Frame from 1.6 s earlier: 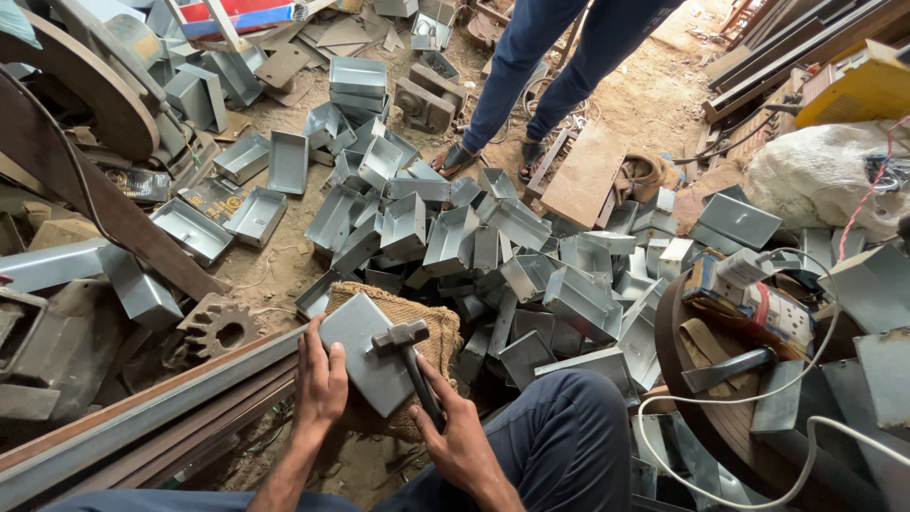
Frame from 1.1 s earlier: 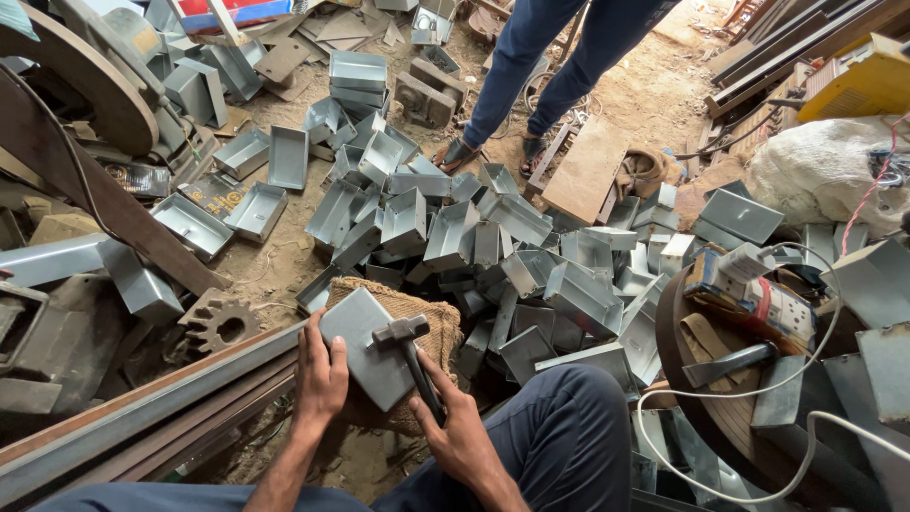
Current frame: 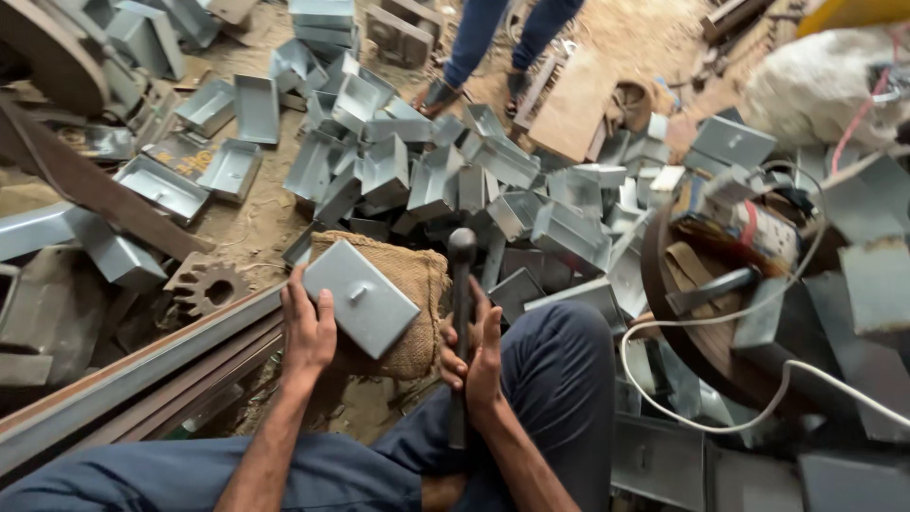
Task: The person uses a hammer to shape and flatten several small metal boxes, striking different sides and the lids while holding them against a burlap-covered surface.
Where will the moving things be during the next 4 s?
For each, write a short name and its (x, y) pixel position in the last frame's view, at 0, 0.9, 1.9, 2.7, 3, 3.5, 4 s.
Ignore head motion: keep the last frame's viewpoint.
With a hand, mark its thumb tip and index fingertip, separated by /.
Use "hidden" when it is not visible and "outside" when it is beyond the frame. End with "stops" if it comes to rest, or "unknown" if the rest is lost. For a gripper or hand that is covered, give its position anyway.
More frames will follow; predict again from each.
dark hammer: (461, 306) (428, 294) (479, 309) (455, 322) (450, 325) (438, 323) (428, 327)
small grey metal box: (358, 297) (358, 299) (373, 301) (377, 282) (373, 287) (365, 294) (368, 299)
left hand: (327, 291)/(303, 263) (324, 288)/(302, 275) (366, 345)/(373, 275) (397, 328)/(346, 259) (382, 341)/(336, 252) (377, 347)/(324, 274) (384, 345)/(324, 287)
right hand: (503, 313)/(473, 282) (427, 315)/(437, 270) (492, 333)/(472, 308) (483, 340)/(443, 311) (475, 335)/(439, 310) (449, 352)/(440, 308) (424, 352)/(429, 319)

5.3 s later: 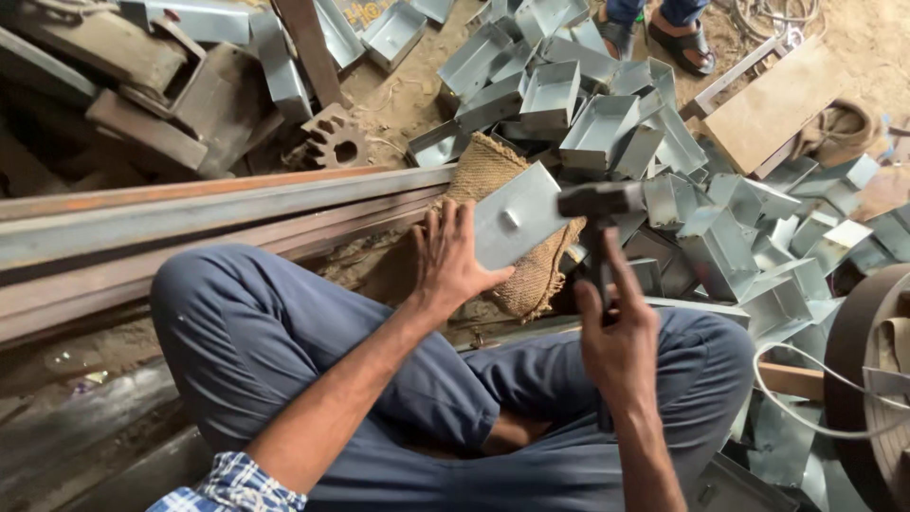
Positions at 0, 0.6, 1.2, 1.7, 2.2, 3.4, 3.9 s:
dark hammer: (604, 256) (626, 214) (588, 220) (568, 220) (560, 247) (639, 309) (561, 293)
small grey metal box: (515, 218) (518, 218) (515, 217) (511, 218) (508, 218) (508, 256) (498, 250)
left hand: (509, 274)/(469, 200) (512, 276)/(471, 204) (510, 276)/(469, 202) (512, 277)/(469, 204) (510, 274)/(469, 205) (478, 275)/(554, 274) (503, 287)/(473, 196)
right hand: (580, 292)/(615, 235) (603, 263)/(648, 202) (582, 260)/(604, 192) (562, 259)/(566, 200) (555, 286)/(568, 222) (633, 338)/(621, 311) (547, 320)/(556, 300)

